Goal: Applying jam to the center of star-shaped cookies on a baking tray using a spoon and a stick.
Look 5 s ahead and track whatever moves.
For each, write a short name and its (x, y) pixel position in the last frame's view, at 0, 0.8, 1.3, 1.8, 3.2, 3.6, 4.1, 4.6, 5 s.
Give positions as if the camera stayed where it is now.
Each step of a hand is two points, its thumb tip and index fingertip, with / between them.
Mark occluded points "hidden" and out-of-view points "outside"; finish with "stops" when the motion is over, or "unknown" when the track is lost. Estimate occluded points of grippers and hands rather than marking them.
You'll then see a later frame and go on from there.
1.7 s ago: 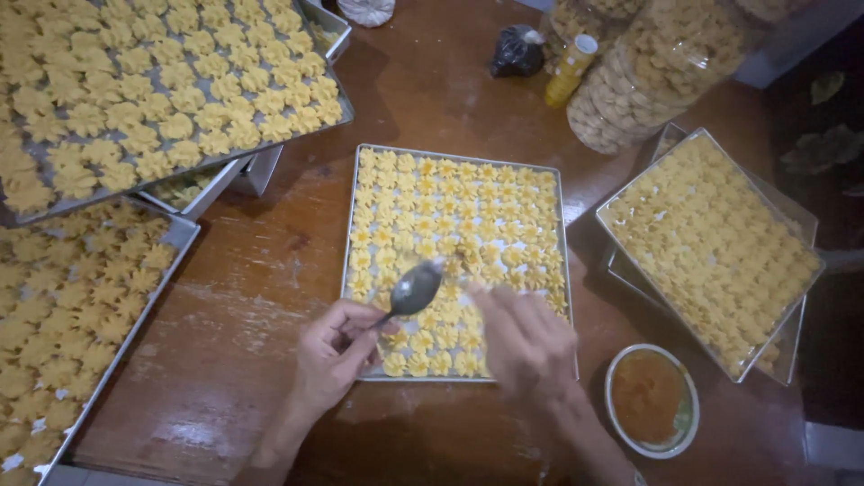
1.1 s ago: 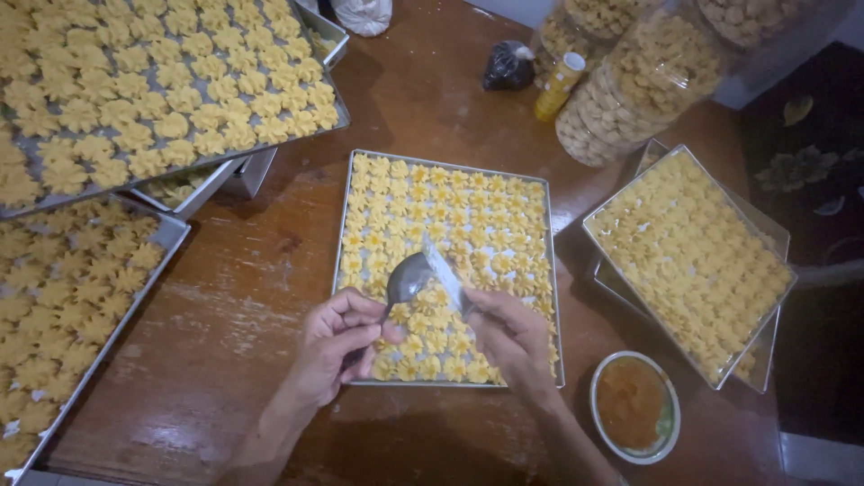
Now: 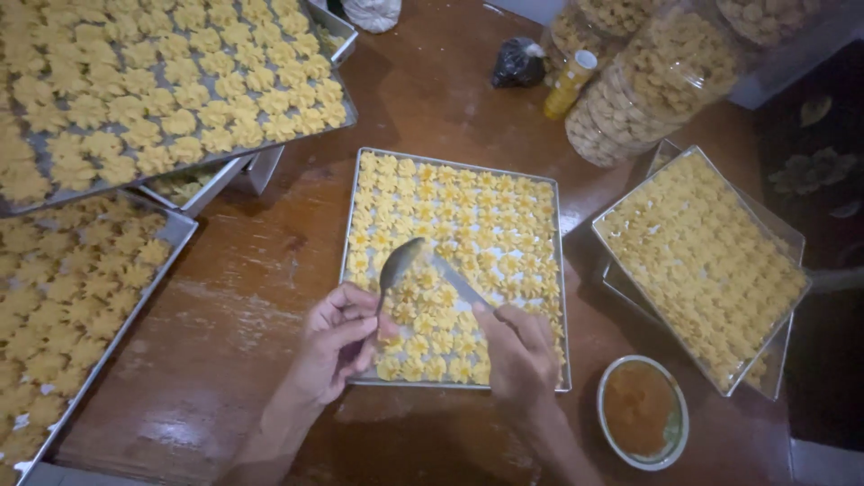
metal spoon: (383, 293) (388, 302) (388, 299) (390, 297) (398, 296) (381, 285) (392, 298) (386, 293) (402, 297)
table knife: (477, 301) (456, 304) (454, 313) (459, 296) (461, 309) (468, 330) (490, 299) (499, 302) (484, 293)
left hand: (377, 320)/(376, 312) (378, 328)/(380, 316) (379, 320)/(380, 317) (380, 320)/(385, 317) (389, 316)/(391, 311) (374, 308)/(377, 302) (384, 317)/(386, 310) (375, 313)/(382, 308) (393, 319)/(396, 317)
right hand: (489, 327)/(482, 305) (476, 320)/(466, 302) (489, 328)/(460, 313) (495, 316)/(471, 294) (474, 326)/(470, 289) (483, 348)/(475, 321) (529, 303)/(499, 299) (522, 317)/(511, 303) (498, 316)/(488, 296)

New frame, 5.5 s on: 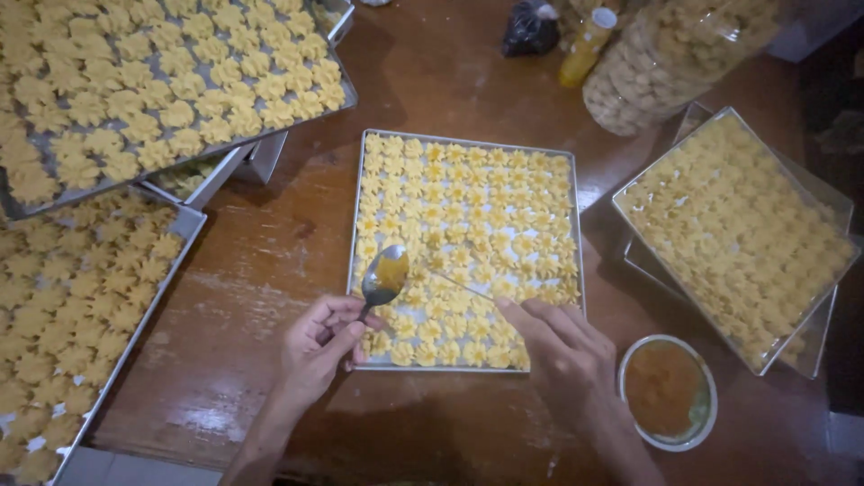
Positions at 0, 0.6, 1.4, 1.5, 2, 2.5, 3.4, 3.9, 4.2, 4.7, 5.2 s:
metal spoon: (369, 305) (371, 313) (381, 318) stops
left hand: (360, 325)/(365, 309) (362, 331)/(365, 324) (370, 336)/(375, 325) stops
right hand: (544, 315)/(502, 303) (527, 312)/(491, 302) (540, 312)/(497, 300) (538, 310)/(500, 299) (537, 306)/(510, 295) (525, 309)/(503, 300) (541, 311)/(500, 302) (533, 315)/(499, 307) (538, 315)/(499, 308) stops

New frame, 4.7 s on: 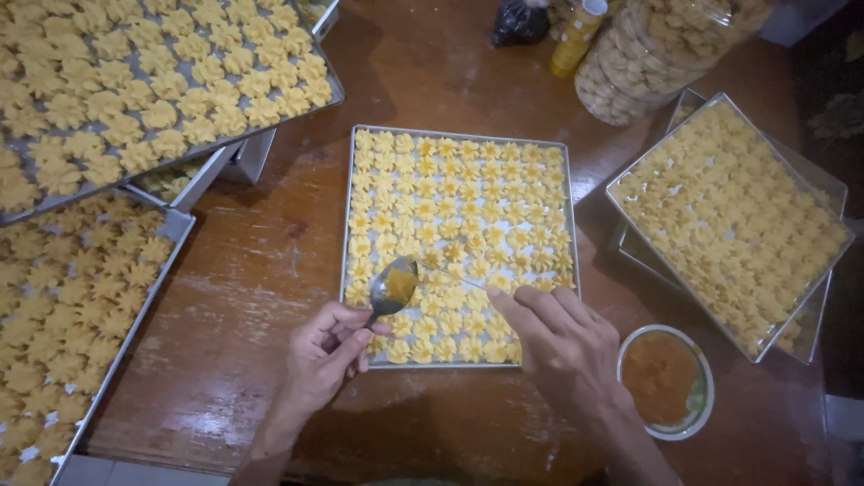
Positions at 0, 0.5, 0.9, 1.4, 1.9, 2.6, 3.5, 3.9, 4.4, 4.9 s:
table knife: (482, 286) (480, 291) (481, 292) (485, 298) (485, 296) (501, 303) (510, 328) (528, 334) (517, 329) (518, 329)
left hand: (367, 333)/(369, 325) (368, 334)/(371, 323) (371, 333)/(376, 321) (371, 331)/(374, 320) (369, 334)/(373, 325) (359, 330)/(359, 320) (355, 327)/(355, 317) (357, 326)/(358, 310) (361, 327)/(361, 310) (361, 330)/(362, 317)
right hand: (538, 301)/(494, 292) (536, 307)/(494, 294) (535, 307)/(496, 296) (533, 309)/(499, 298) (525, 316)/(497, 298) (544, 320)/(515, 309) (544, 354)/(522, 336) (563, 370)/(541, 347) (552, 367)/(529, 336) (554, 356)/(530, 332)

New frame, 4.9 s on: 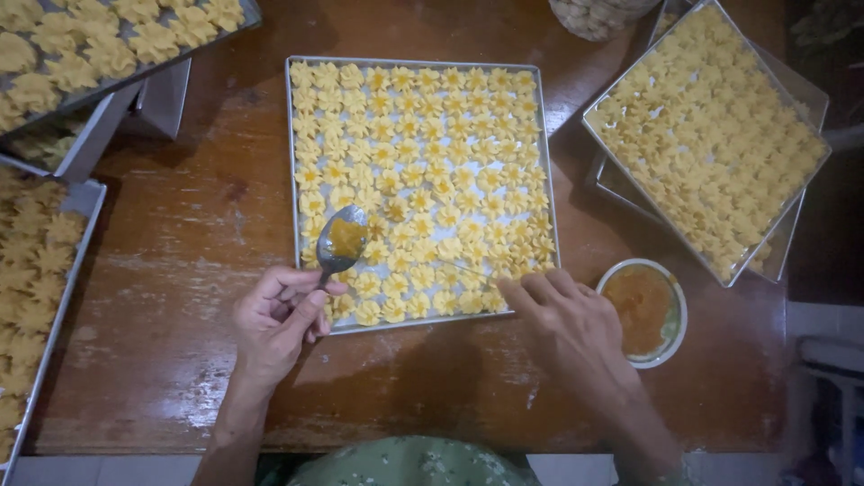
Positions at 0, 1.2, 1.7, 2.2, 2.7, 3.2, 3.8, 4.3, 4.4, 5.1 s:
table knife: (491, 279) (482, 272) (481, 270) (488, 259) (469, 251) (457, 260) stops
left hand: (319, 297)/(319, 283) (322, 293)/(320, 275) (322, 292)/(320, 274) (329, 289)/(331, 273) (330, 282)/(331, 267) (327, 282)/(328, 272) (328, 286)/(328, 274) (331, 287)/(332, 275) stops
right hand: (530, 304)/(503, 281) (529, 315)/(496, 282) (527, 311)/(492, 279) (504, 302)/(504, 263) (509, 266)/(485, 255) (505, 270)/(470, 263) (503, 269)/(471, 262) (509, 276)/(474, 266) (504, 283)/(475, 267) (523, 279)/(473, 266)

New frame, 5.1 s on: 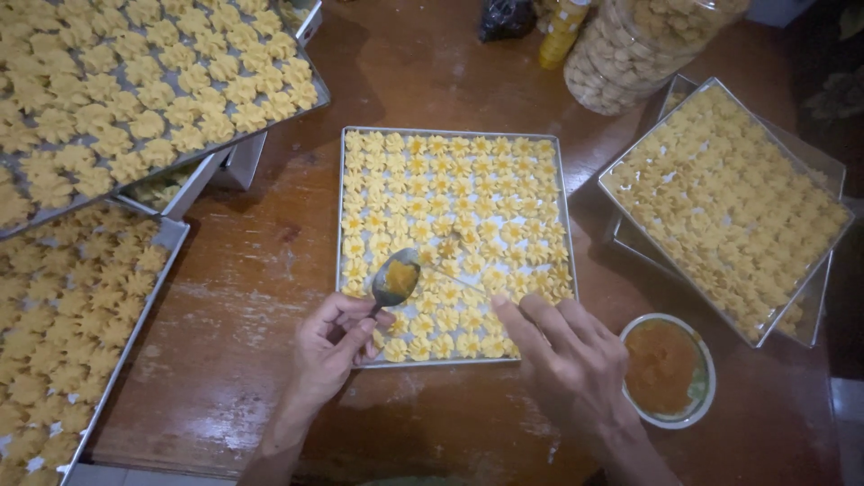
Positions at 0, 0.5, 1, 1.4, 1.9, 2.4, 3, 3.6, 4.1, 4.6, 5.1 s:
metal spoon: (378, 305) (379, 311) (382, 314) (370, 304) (371, 306) (374, 310) (386, 322) (378, 307) stops
table knife: (486, 294) (492, 287) (469, 309) (476, 320) (482, 307) (486, 303) (502, 295) (541, 330) (530, 325) (527, 319) (535, 318)
left hand: (371, 323)/(373, 310) (374, 327)/(372, 320) (379, 332)/(376, 328) (365, 324)/(363, 315) (366, 322)/(367, 317) (366, 327)/(368, 319) (377, 333)/(382, 324) (370, 325)/(368, 316) stops
right hand: (541, 316)/(497, 301) (528, 297)/(505, 290) (490, 332)/(476, 301) (497, 331)/(483, 310) (529, 329)/(495, 311) (541, 312)/(498, 310) (538, 325)/(511, 303) (578, 343)/(550, 332) (563, 354)/(542, 328) (570, 346)/(538, 320) (580, 337)/(547, 325)

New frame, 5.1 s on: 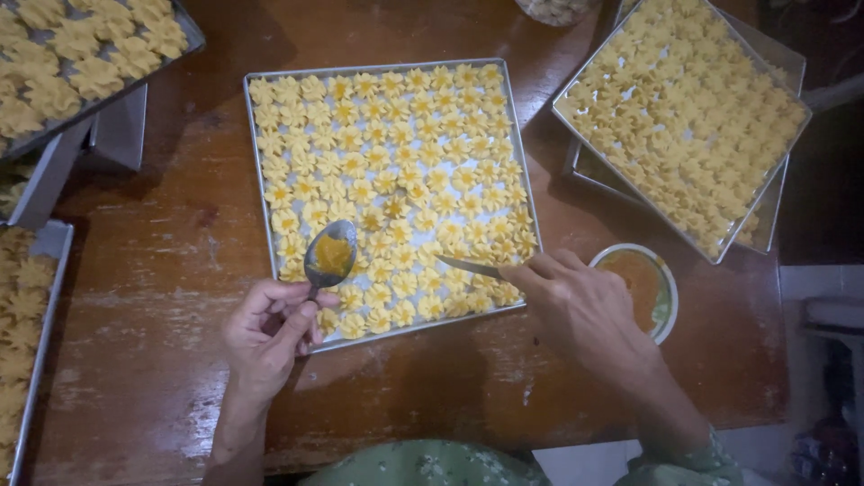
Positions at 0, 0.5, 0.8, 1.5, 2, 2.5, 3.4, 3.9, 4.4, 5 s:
right hand: (542, 285)/(508, 277) (527, 282)/(501, 271) (529, 287)/(503, 276) (529, 284)/(499, 273) (528, 282)/(495, 275) (520, 292)/(506, 294) (519, 282)/(498, 281) (519, 286)/(497, 284) (518, 293)/(506, 296) (537, 300)/(511, 286)

